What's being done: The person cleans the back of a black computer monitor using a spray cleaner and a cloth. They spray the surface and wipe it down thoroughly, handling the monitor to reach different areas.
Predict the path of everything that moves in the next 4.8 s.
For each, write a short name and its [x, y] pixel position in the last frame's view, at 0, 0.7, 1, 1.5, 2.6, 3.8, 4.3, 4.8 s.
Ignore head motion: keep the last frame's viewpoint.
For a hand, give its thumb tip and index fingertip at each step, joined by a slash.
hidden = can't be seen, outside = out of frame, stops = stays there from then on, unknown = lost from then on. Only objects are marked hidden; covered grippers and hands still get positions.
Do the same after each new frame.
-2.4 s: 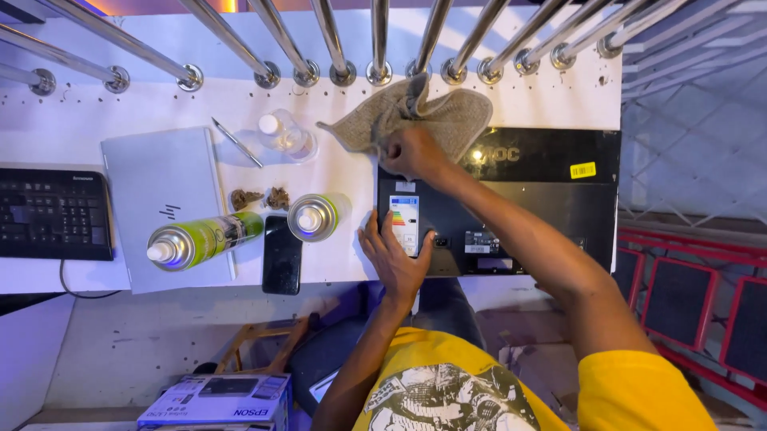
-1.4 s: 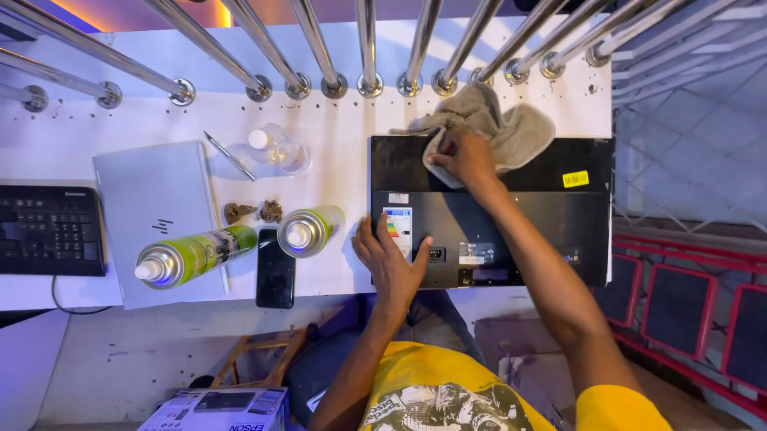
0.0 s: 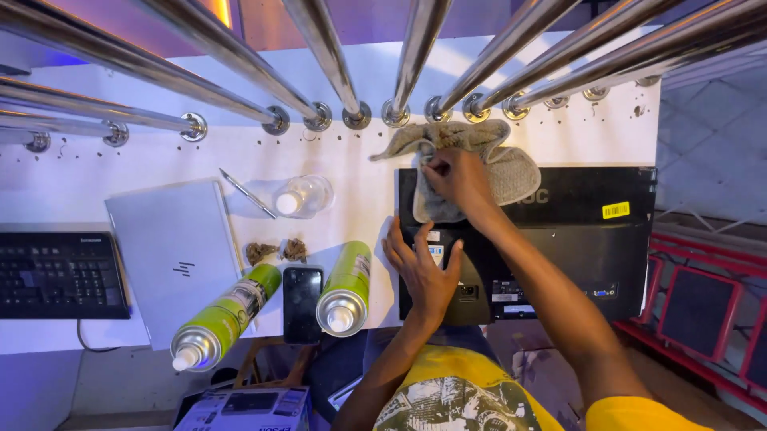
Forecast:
grey cleaning cloth: [473, 165] [460, 163] [468, 168] [505, 167] [464, 158] [482, 174] [457, 174] [532, 157]
left hand: [461, 242]/[431, 224] [451, 264]/[442, 269] [450, 259]/[446, 262] [454, 254]/[451, 239] [455, 253]/[446, 241] [442, 279]/[430, 269] [441, 282]/[436, 277] [376, 287]/[303, 294]
right hand: [428, 170]/[433, 169] [395, 180]/[404, 183] [420, 161]/[427, 158] [436, 170]/[437, 165] [394, 194]/[402, 190] [411, 166]/[424, 161] [389, 195]/[389, 185] [513, 174]/[520, 168]

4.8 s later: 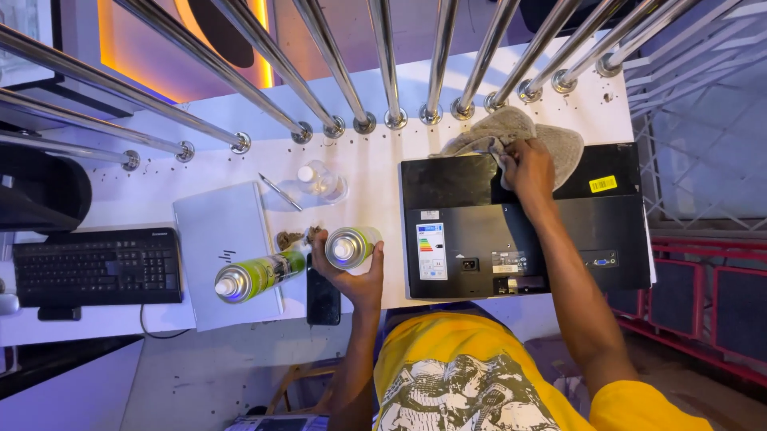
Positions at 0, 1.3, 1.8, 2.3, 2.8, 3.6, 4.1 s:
grey cleaning cloth: [518, 141] [525, 146] [525, 145] [527, 144] [527, 145] [515, 158] [465, 170]
green spray can: [352, 247] [390, 250] [385, 266] [385, 266] [383, 271] [349, 217] [345, 212]
left hand: [381, 242]/[319, 239] [415, 225]/[405, 183] [411, 241]/[401, 200] [413, 245]/[404, 202] [412, 249]/[405, 206] [375, 213]/[324, 203] [369, 207]/[316, 203]
right hand: [504, 159]/[509, 152] [506, 163]/[513, 155] [505, 163]/[513, 154] [505, 161]/[513, 154] [506, 161]/[513, 153] [510, 178]/[503, 175] [451, 171]/[448, 169]

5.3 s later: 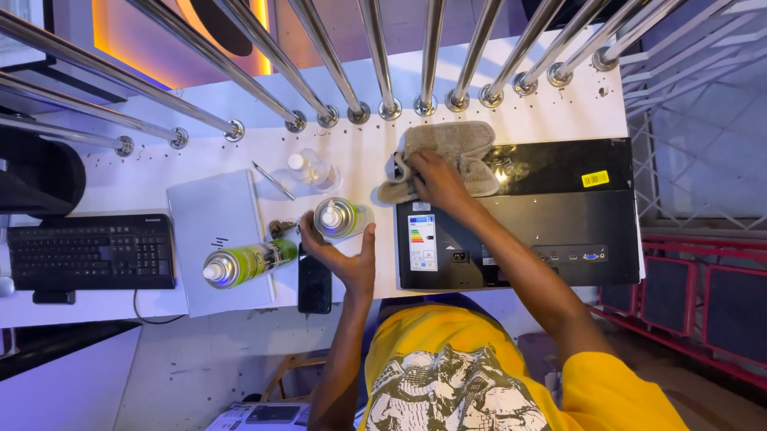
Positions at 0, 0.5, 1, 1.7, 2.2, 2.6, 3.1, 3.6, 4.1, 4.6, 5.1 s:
grey cleaning cloth: [443, 158] [393, 164] [485, 159] [435, 161] [429, 159] [435, 162] [435, 155] [432, 157] [427, 164] [431, 157] [479, 157]
left hand: [375, 226]/[302, 222] [445, 269]/[418, 244] [454, 264]/[428, 236] [457, 251]/[435, 228] [454, 249]/[443, 229] [453, 247]/[443, 229] [450, 248]/[442, 231] stops
right hand: [413, 180]/[409, 166] [374, 206]/[361, 194] [474, 168]/[473, 153] [391, 175]/[397, 175] [404, 196]/[407, 191] [392, 199]/[397, 194] [389, 168]/[393, 163] [386, 157]/[391, 159] [391, 186]/[394, 184] [381, 148]/[386, 145] [434, 162]/[437, 160]

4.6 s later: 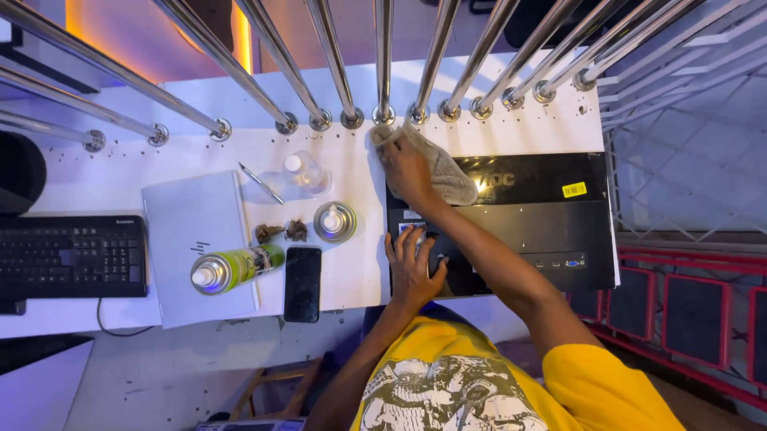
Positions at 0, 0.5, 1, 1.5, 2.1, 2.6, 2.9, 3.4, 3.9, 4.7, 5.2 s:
grey cleaning cloth: [429, 165] [474, 168] [462, 159] [418, 157] [458, 156] [451, 154] [433, 167] [470, 170] [442, 182] [435, 183] [443, 186]
left hand: [444, 258]/[433, 242] [445, 258]/[436, 241] [443, 255]/[434, 240] [441, 258]/[431, 242] [442, 255]/[434, 239] [449, 256]/[441, 239] [450, 257]/[441, 241] [453, 257]/[443, 241] [454, 260]/[442, 247] [450, 257]/[437, 248] [448, 258]/[426, 260]
right hand: [381, 155]/[385, 152] [430, 171]/[433, 169] [420, 161]/[419, 157] [376, 170]/[376, 158] [430, 169]/[432, 163] [424, 187]/[428, 173] [393, 204]/[401, 174] [459, 168]/[459, 168] [411, 204]/[411, 195] [411, 207]/[414, 204] [411, 210]/[416, 208]

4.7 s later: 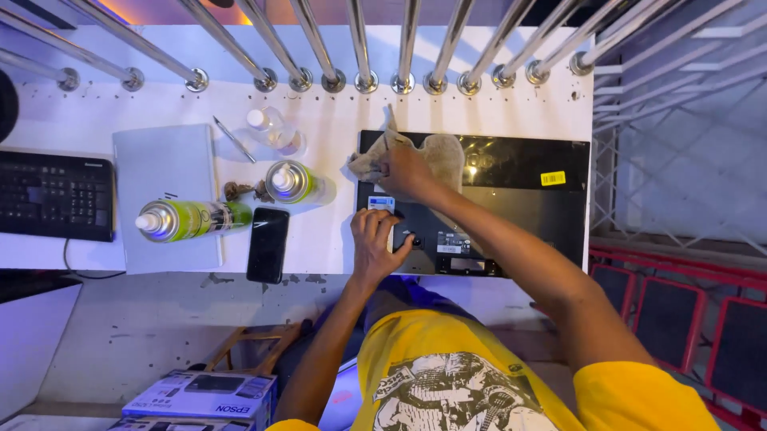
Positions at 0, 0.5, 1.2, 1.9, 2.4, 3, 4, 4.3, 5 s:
grey cleaning cloth: [410, 158] [416, 163] [411, 167] [397, 171] [415, 170] [533, 194] [652, 208] [661, 209] [656, 214]
left hand: [412, 235]/[399, 224] [410, 235]/[388, 235] [399, 240]/[390, 233] [388, 246]/[385, 245] [401, 238]/[392, 233] [406, 239]/[397, 239] [345, 205]/[304, 221] [388, 230]/[362, 231] [300, 167]/[256, 195]
right hand: [383, 180]/[386, 178] [382, 183]/[387, 182] [375, 183]/[382, 176] [354, 185]/[360, 176] [368, 180]/[378, 174] [552, 204]/[557, 202] [682, 207]/[674, 216] [699, 211]/[686, 211] [694, 199]/[679, 185]

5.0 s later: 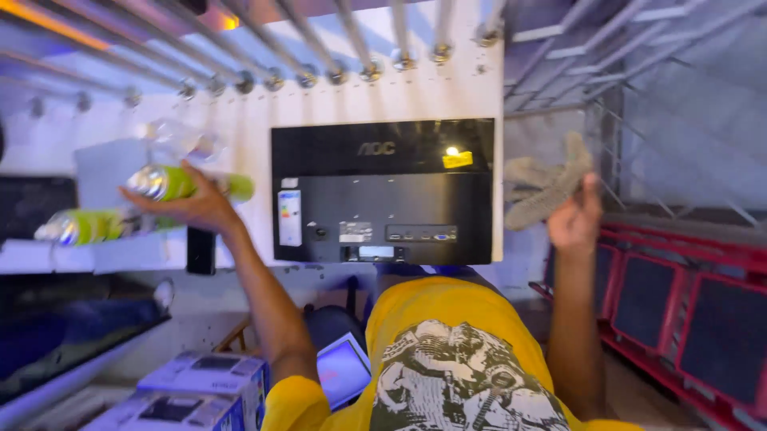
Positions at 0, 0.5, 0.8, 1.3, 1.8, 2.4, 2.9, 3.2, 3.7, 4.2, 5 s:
grey cleaning cloth: [545, 186] [523, 162] [514, 162] [503, 165] [497, 174] [491, 194] [540, 187] [564, 169] [521, 119] [535, 131] [505, 126]
green spray can: [189, 184] [420, 185] [447, 208] [452, 193] [453, 192] [408, 209] [225, 159] [202, 167] stops
left hand: [183, 163]/[125, 193] [456, 185]/[460, 139] [490, 203]/[507, 153] [472, 204]/[493, 157] [469, 206]/[487, 160] [448, 212]/[474, 159] [222, 135]/[157, 152] [191, 143]/[140, 167] [232, 184]/[191, 203] [396, 189]/[381, 172] [411, 221]/[392, 169]
right hand: [579, 166]/[568, 152] [544, 147]/[554, 142] [524, 146]/[513, 139] [514, 152]/[526, 155] [514, 165]/[509, 155] [520, 175]/[501, 168] [592, 180]/[574, 156] [598, 164]/[585, 144] [508, 140]/[500, 127] [535, 149]/[532, 146] [499, 136]/[497, 134]

